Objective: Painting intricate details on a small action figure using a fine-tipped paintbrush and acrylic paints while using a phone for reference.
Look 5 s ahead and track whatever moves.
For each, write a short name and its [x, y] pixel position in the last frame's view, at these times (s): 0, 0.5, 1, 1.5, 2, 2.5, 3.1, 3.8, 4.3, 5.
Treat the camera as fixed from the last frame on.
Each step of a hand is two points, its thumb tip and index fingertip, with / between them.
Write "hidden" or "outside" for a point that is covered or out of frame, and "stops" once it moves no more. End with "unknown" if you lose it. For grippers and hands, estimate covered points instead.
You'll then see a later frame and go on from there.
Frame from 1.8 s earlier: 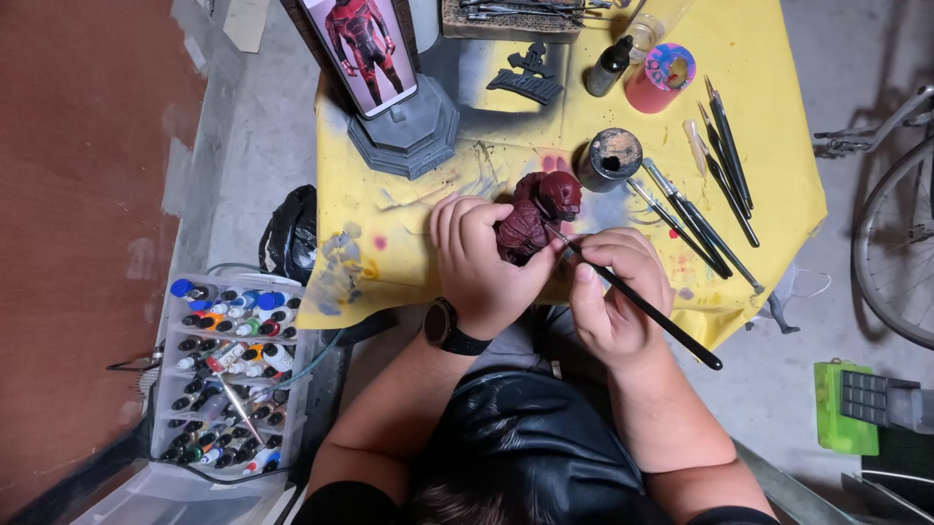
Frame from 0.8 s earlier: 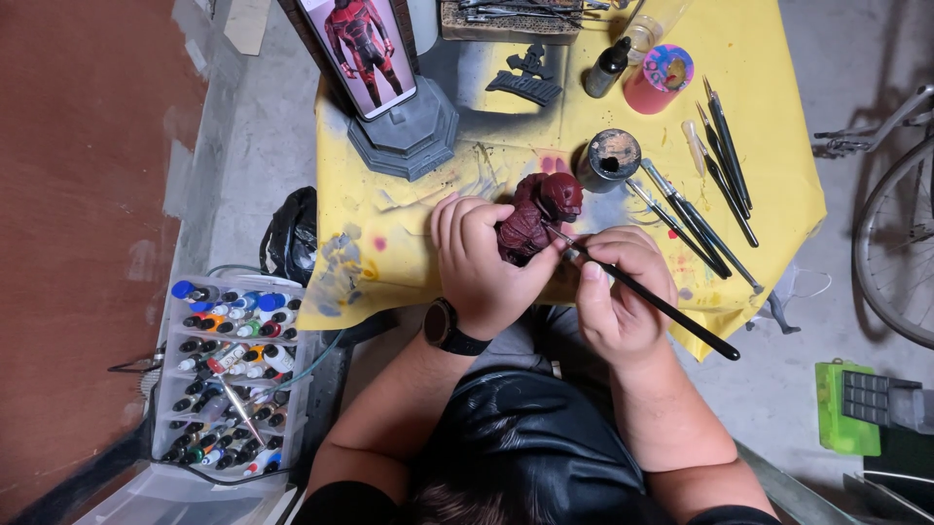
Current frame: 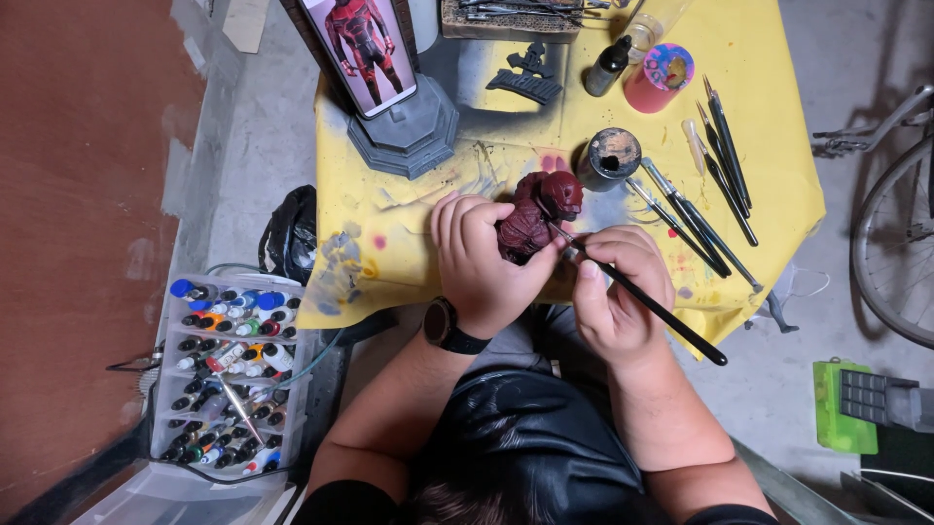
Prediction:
dark red action figure: [534, 219] [534, 218] [533, 219] [535, 219] [503, 212] [497, 213] [501, 217] [502, 224] [500, 230] [503, 232]
long black fine-tipped paintbrush: [638, 293] [638, 294] [637, 295] [637, 297] [662, 284] [721, 182] [700, 177] [660, 257] [636, 284] [623, 287]
left hand: [553, 225]/[506, 213] [554, 225]/[507, 213] [556, 225]/[505, 213] [556, 226]/[507, 212] [526, 222]/[470, 193] [507, 211]/[466, 181] [502, 222]/[470, 186] [525, 239]/[476, 224] [523, 247]/[471, 235] [519, 251]/[474, 240]
right hand: [590, 256]/[593, 249] [587, 260]/[589, 253] [588, 259]/[591, 252] [589, 261]/[592, 253] [629, 248]/[617, 232] [689, 159]/[677, 165] [665, 159]/[650, 172] [592, 246]/[597, 235] [575, 255]/[580, 255] [558, 254]/[564, 254]

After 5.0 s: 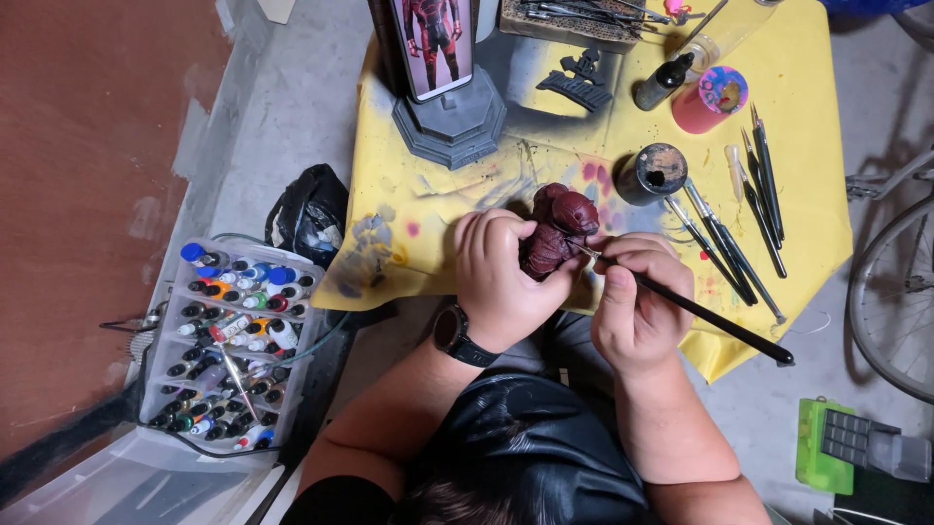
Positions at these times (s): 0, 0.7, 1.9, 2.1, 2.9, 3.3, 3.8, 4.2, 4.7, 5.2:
dark red action figure: [556, 233] [557, 233] [559, 236] [561, 236] [561, 236] [561, 236] [559, 234] [540, 231] [532, 230] [518, 230]
long black fine-tipped paintbrush: [682, 302] [681, 301] [686, 302] [691, 303] [677, 306] [682, 307] [688, 309] [745, 290] [753, 286] [756, 285]
left hand: [568, 254]/[527, 237] [567, 254]/[527, 238] [568, 257]/[530, 238] [571, 256]/[531, 237] [572, 256]/[533, 236] [573, 257]/[531, 236] [573, 257]/[529, 235] [556, 247]/[506, 175] [545, 246]/[524, 199] [515, 249]/[496, 190]
right hand: [616, 261]/[621, 262] [616, 259]/[620, 262] [622, 260]/[625, 265] [628, 263]/[627, 268] [618, 261]/[622, 267] [620, 262]/[624, 265] [632, 265]/[632, 266] [693, 265]/[684, 258] [701, 263]/[695, 255] [702, 258]/[695, 251]

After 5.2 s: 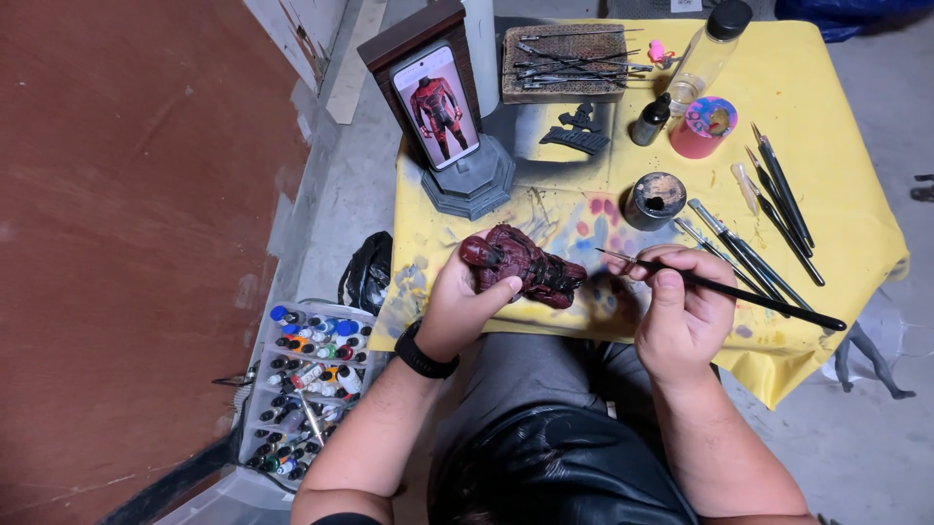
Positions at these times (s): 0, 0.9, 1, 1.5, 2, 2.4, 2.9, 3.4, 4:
dark red action figure: [522, 265] [516, 262] [523, 251] [547, 237] [553, 234] [556, 232] stops
long black fine-tipped paintbrush: [719, 287] [706, 282] [694, 295] [654, 278] [645, 271] [633, 306] [614, 313] [607, 314] [605, 314]
left hand: [521, 282]/[500, 234] [519, 273]/[485, 225] [527, 260]/[491, 219] [555, 249]/[506, 221] [559, 267]/[512, 219] [564, 271]/[509, 229] stops
right hand: [666, 268]/[661, 263] [651, 266]/[651, 260] [636, 275]/[637, 266] [619, 257]/[615, 244] [615, 257]/[613, 242] [585, 276]/[590, 272] [572, 285]/[577, 278] stops

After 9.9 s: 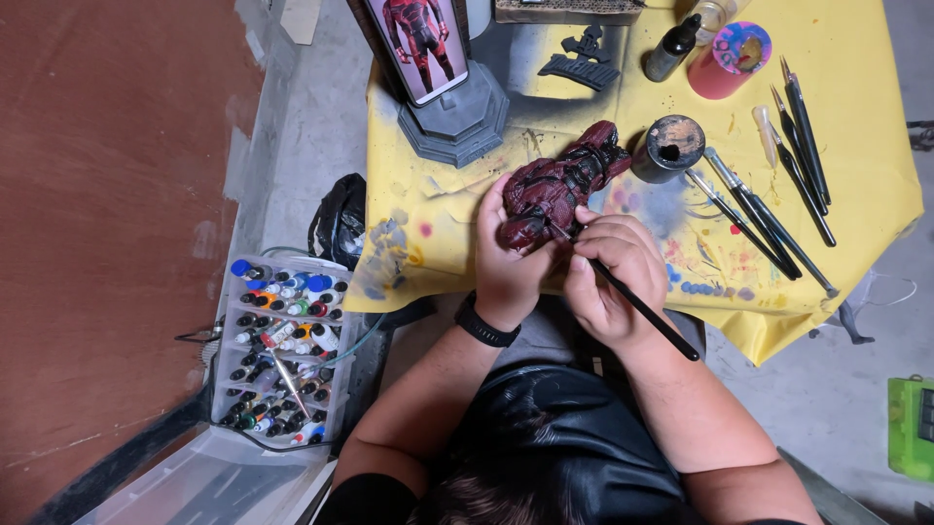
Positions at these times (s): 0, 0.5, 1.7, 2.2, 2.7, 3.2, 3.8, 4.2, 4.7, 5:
long black fine-tipped paintbrush: [623, 290] [622, 289] [642, 303] [628, 299] [628, 300] [630, 300] [632, 301] [641, 296] [643, 295] [655, 286]
right hand: [576, 256]/[580, 248] [576, 253]/[577, 247] [591, 273]/[595, 266] [581, 267]/[583, 260] [580, 266]/[581, 259] [580, 266]/[583, 260] [583, 265]/[584, 261] [591, 261]/[593, 254] [597, 261]/[595, 253] [605, 249]/[604, 246]

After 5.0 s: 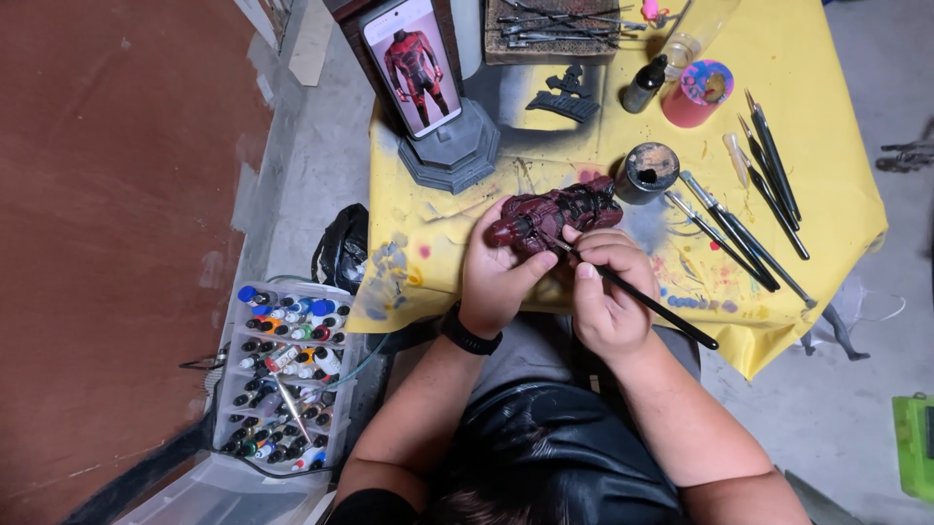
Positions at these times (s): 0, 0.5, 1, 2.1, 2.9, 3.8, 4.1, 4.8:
dark red action figure: [553, 216] [544, 221] [545, 224] [547, 225] [547, 228] [546, 242] [544, 241] [536, 241]
long black fine-tipped paintbrush: [633, 292] [639, 284] [623, 289] [626, 289] [680, 273] [736, 201] [709, 255] [660, 269]
left hand: [556, 255]/[507, 197] [562, 244]/[521, 193] [558, 250]/[519, 201] [561, 253]/[523, 201] [562, 259]/[520, 197] [547, 264]/[527, 202] [547, 262]/[521, 201] [551, 275]/[515, 203]
right hand: [587, 260]/[586, 257] [591, 253]/[592, 250] [577, 255]/[581, 253] [574, 257]/[578, 253] [620, 247]/[620, 247] [695, 188]/[690, 189] [669, 246]/[670, 240] [605, 256]/[611, 252]

